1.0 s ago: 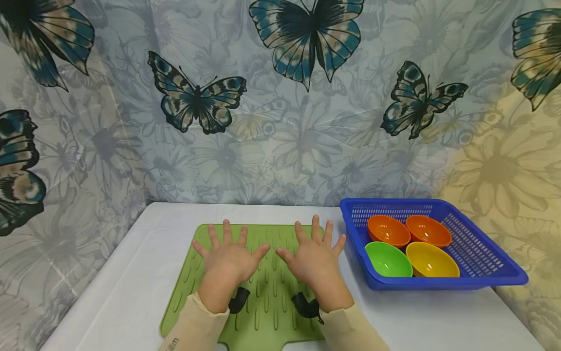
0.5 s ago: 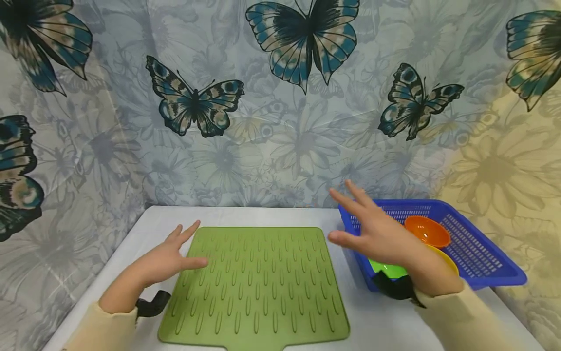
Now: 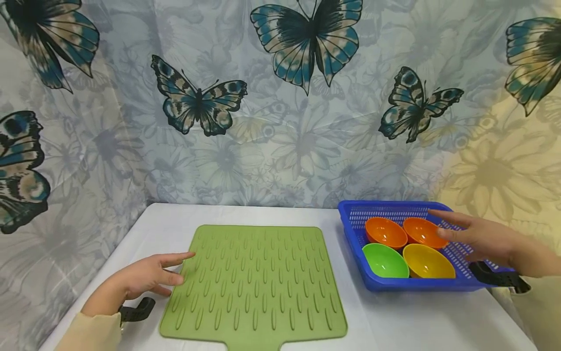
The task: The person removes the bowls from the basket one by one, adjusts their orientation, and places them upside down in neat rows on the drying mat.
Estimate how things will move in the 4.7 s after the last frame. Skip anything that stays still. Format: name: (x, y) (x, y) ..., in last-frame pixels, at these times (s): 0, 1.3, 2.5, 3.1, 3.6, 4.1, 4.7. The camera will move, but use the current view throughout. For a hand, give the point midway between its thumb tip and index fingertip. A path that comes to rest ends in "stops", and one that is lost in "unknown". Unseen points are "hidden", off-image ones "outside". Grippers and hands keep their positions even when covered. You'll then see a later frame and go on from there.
yellow plastic bowl: (429, 263) (422, 262) (440, 251) (423, 230) (366, 225) (332, 227) (321, 229)
left hand: (196, 266) (187, 279) stops
right hand: (442, 222) (440, 260) (463, 250) (448, 227) (391, 217) (359, 220) (347, 223)

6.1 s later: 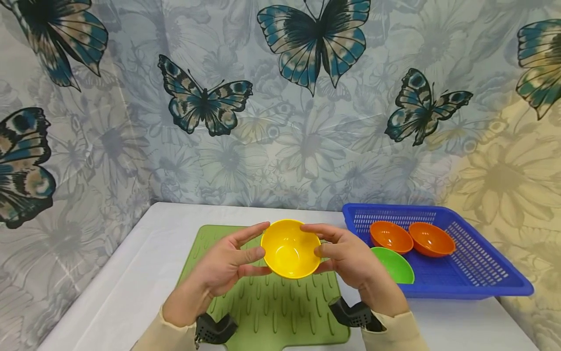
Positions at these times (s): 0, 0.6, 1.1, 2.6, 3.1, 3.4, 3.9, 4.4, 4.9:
yellow plastic bowl: (291, 250) (289, 245) (285, 241) (290, 257) (290, 259) (289, 260) (289, 262) (291, 259) (290, 253)
left hand: (276, 236) (279, 237) (276, 233) (281, 285) (283, 288) (284, 289) (291, 296) (295, 297) (295, 246)
right hand: (314, 241) (312, 238) (317, 225) (319, 231) (315, 237) (313, 239) (311, 241) (314, 240) (308, 239)

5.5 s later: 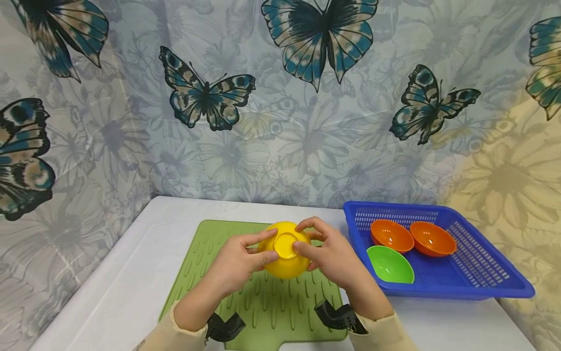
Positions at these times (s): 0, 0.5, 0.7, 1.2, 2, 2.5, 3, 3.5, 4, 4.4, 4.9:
yellow plastic bowl: (287, 250) (286, 250) (286, 250) (268, 236) (224, 220) (215, 228) (215, 230) stops
left hand: (287, 242) (287, 244) (287, 244) (270, 229) (226, 212) (216, 220) (216, 222) (218, 225) stops
right hand: (301, 238) (300, 238) (299, 239) (283, 228) (238, 215) (229, 223) (227, 225) (227, 225) (232, 227) (234, 222) (295, 184)

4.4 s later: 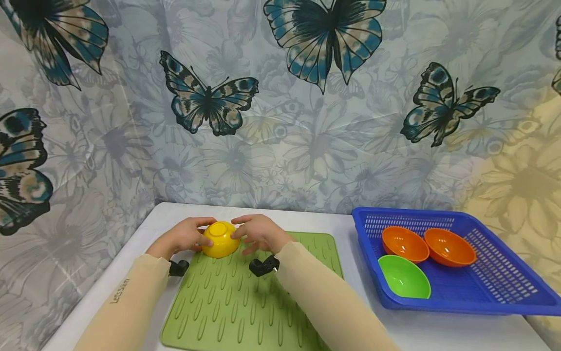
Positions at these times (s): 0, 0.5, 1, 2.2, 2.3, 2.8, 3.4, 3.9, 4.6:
green plastic bowl: (404, 277) (404, 277) (404, 277) (404, 277) (404, 277) (406, 279) (407, 278) (418, 272) (422, 265)
right hand: (237, 230) (300, 190) (414, 210) (423, 274) (422, 275) (425, 278) (428, 282) (435, 270) (440, 258)

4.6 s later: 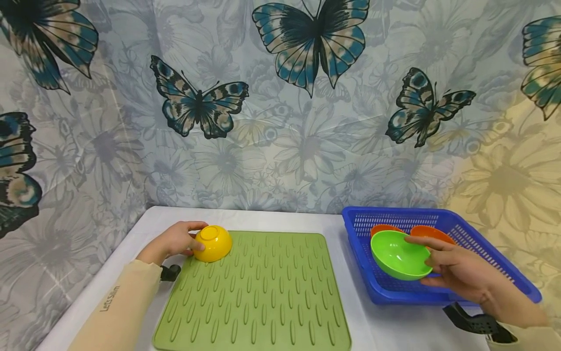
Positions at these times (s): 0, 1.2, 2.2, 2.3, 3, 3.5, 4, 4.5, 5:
green plastic bowl: (402, 255) (335, 258) (300, 260) (298, 261) (291, 263) (288, 265) (291, 268) (294, 272) (300, 294)
left hand: (213, 238) (210, 232) (282, 257) (283, 258) (283, 260) (282, 266) (290, 279) (292, 304) (295, 329)
right hand: (423, 252) (356, 251) (321, 254) (319, 255) (319, 255) (346, 233) (347, 236) (339, 242) (329, 255)

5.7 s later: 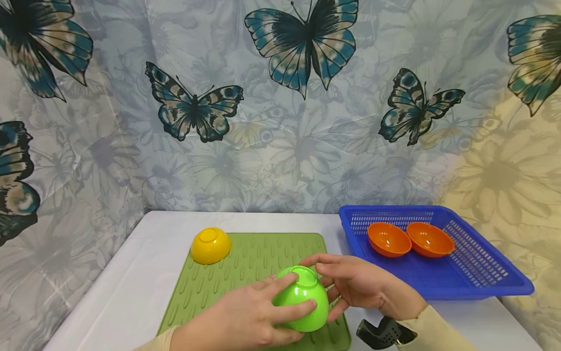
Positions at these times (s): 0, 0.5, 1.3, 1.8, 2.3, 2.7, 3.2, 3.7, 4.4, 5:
green plastic bowl: (300, 298) (301, 298) (300, 269) (293, 266) (289, 266) (289, 263) (292, 250) (297, 243) (304, 241) (305, 243)
left hand: (302, 336) (300, 339) (298, 272) (292, 263) (289, 261) (290, 261) (295, 245) (300, 236) (307, 235) (308, 238)
right hand: (317, 269) (316, 273) (319, 257) (307, 259) (302, 266) (303, 261) (308, 246) (316, 241) (324, 239) (324, 240)

